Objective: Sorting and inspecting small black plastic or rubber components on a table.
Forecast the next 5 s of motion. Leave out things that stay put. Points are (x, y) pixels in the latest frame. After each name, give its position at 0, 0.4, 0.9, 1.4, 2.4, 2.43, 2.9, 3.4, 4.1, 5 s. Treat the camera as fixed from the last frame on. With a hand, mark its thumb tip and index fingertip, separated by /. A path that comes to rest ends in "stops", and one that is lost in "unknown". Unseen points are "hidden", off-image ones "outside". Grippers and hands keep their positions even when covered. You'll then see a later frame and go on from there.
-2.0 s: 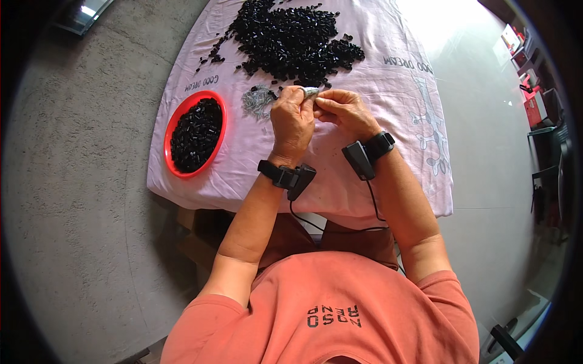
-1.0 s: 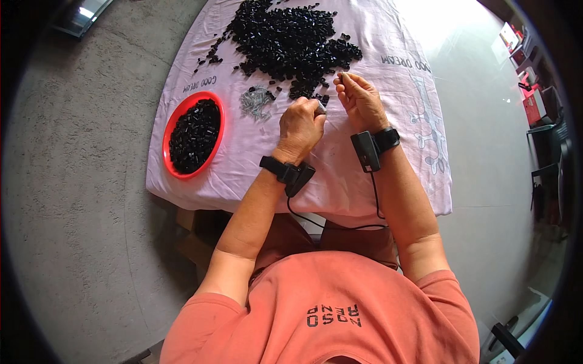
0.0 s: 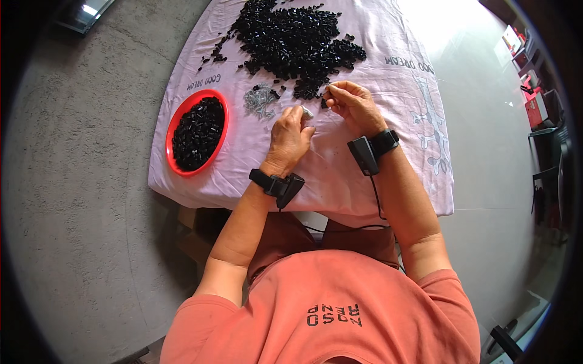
left hand: (311, 128)/(304, 120) (304, 120)/(301, 118) (312, 111)/(312, 108) (318, 106)/(321, 99) (310, 76)/(313, 68) (310, 74)/(313, 66) (316, 78)/(327, 67) (308, 90)/(312, 81) (331, 95)/(326, 92) (332, 105)/(333, 97)
right hand: (333, 88)/(327, 87) (326, 94)/(321, 96) (348, 78)/(343, 79) (354, 75)/(350, 74) (356, 72)/(353, 71) (356, 72)/(353, 71) (358, 71)/(354, 70) (361, 70)/(357, 70) (351, 72)/(347, 71) (349, 72)/(346, 73)

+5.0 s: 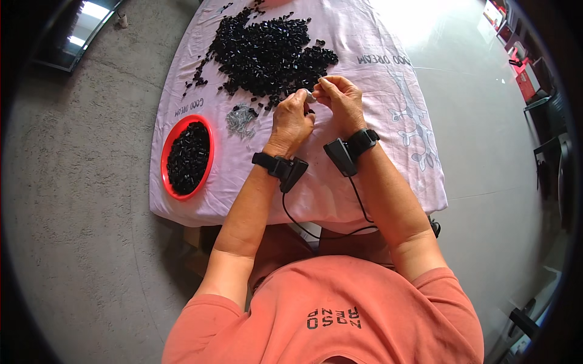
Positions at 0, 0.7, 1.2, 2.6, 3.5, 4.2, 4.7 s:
left hand: (310, 115)/(309, 106) (286, 97)/(289, 93) (285, 101)/(287, 98) (288, 113)/(287, 104) (290, 118)/(287, 106) stops
right hand: (322, 79)/(319, 80) (297, 101)/(295, 104) (294, 105)/(290, 107) (293, 111)/(293, 104) (297, 108)/(291, 99) stops

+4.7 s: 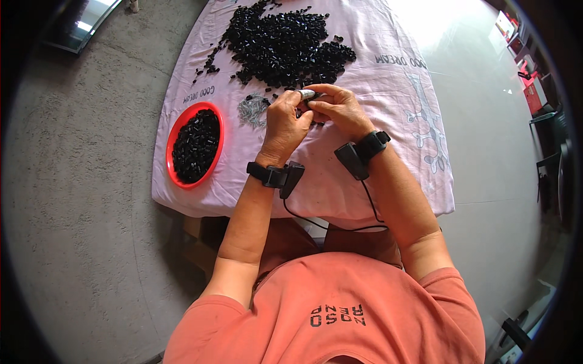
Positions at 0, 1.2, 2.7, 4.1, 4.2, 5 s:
left hand: (310, 111)/(307, 100) (311, 105)/(306, 103) (283, 112)/(281, 109) (306, 92)/(309, 87) (306, 93)/(309, 88) (311, 103)/(310, 96)
right hand: (311, 103)/(305, 89) (313, 96)/(306, 95) (321, 120)/(318, 110) (348, 80)/(341, 73) (347, 80)/(340, 74) (344, 90)/(334, 79)

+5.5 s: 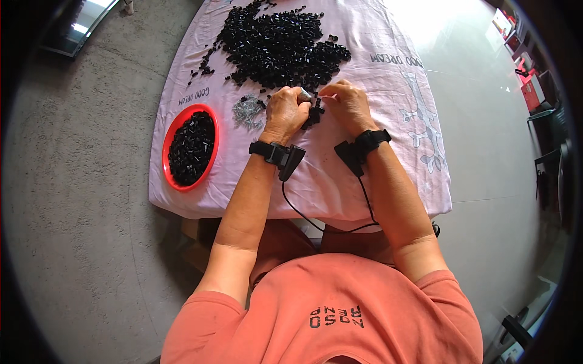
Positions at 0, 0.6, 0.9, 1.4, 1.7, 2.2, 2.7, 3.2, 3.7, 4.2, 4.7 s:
left hand: (307, 103)/(304, 100) (266, 111)/(263, 112) (250, 131)/(248, 129) (253, 137)/(251, 135) (259, 139)/(256, 137) (284, 115)/(285, 108) (285, 111)/(289, 105) (286, 110)/(290, 105) (285, 113)/(288, 109) (286, 111)/(285, 108) (295, 106)/(296, 102)
right hand: (326, 99)/(321, 94) (322, 104)/(321, 98) (325, 88)/(324, 89) (313, 99)/(308, 100) (304, 112)/(299, 112) (300, 114)/(293, 115) (299, 115)/(291, 114) (298, 115)/(292, 115) (299, 114)/(293, 114) (299, 115)/(292, 115) (305, 108)/(300, 112)

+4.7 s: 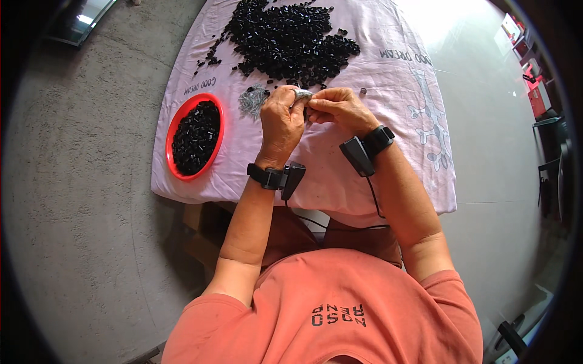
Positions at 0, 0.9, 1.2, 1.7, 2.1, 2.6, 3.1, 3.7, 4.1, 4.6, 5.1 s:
left hand: (303, 97)/(304, 93) (310, 124)/(305, 119) (313, 129)/(308, 124) (305, 125)/(304, 122) (294, 117)/(296, 112) (293, 102)/(296, 97) stops
right hand: (313, 100)/(307, 103) (327, 84)/(321, 83) (324, 86)/(318, 86) (318, 93)/(313, 94) (315, 98)/(310, 100) (307, 107)/(304, 109) stops

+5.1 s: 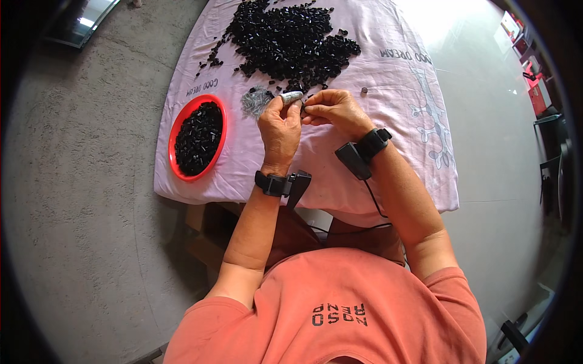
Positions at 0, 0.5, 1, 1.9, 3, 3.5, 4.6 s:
left hand: (298, 103)/(298, 97) (299, 104)/(298, 101) (305, 109)/(302, 101) (303, 112)/(304, 103) (292, 114)/(288, 107) (211, 134)/(208, 138) (301, 118)/(299, 115)
right hand: (308, 107)/(304, 105) (309, 106)/(306, 102) (311, 105)/(309, 100) (310, 103)/(309, 101) (315, 97)/(312, 96) (325, 110)/(325, 104) (318, 102)/(317, 103)

